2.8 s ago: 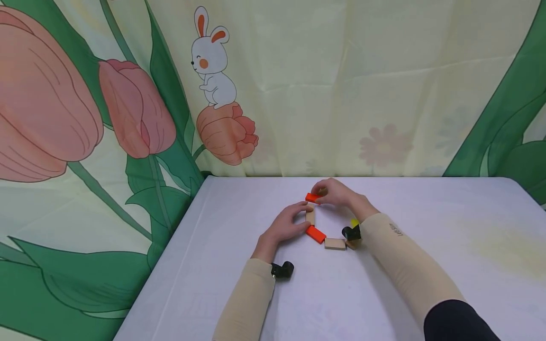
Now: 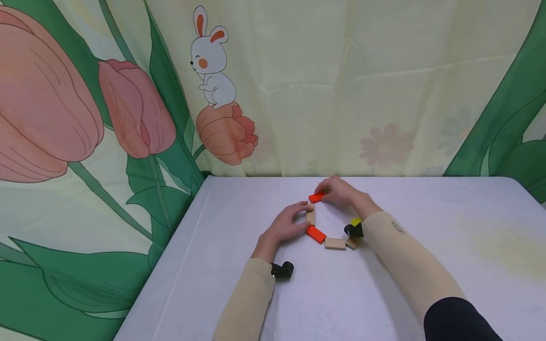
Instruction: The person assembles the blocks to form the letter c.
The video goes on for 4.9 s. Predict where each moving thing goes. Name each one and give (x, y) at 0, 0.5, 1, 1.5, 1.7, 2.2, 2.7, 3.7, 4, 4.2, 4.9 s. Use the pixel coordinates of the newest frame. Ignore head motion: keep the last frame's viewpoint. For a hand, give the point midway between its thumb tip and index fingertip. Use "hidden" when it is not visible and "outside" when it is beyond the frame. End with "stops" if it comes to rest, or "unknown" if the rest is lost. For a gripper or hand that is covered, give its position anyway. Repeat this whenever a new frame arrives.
right hand: (322, 197) (320, 198) (320, 199) (322, 196) (322, 195) (326, 187) (330, 188) (331, 187) (333, 186) (334, 187) (335, 193)

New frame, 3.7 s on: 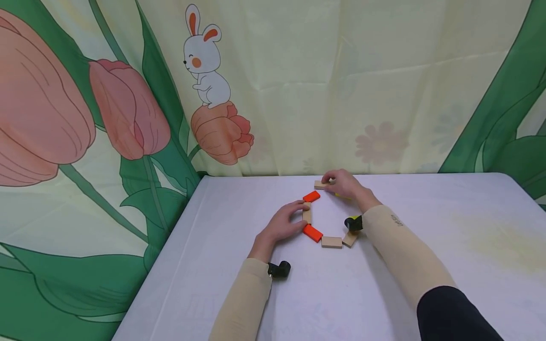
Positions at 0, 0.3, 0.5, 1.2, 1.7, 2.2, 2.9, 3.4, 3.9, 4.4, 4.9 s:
right hand: (327, 186) (329, 184) (330, 186) (332, 192) (331, 194) (331, 194) (333, 191) (341, 190) (347, 193) (351, 196) (351, 196)

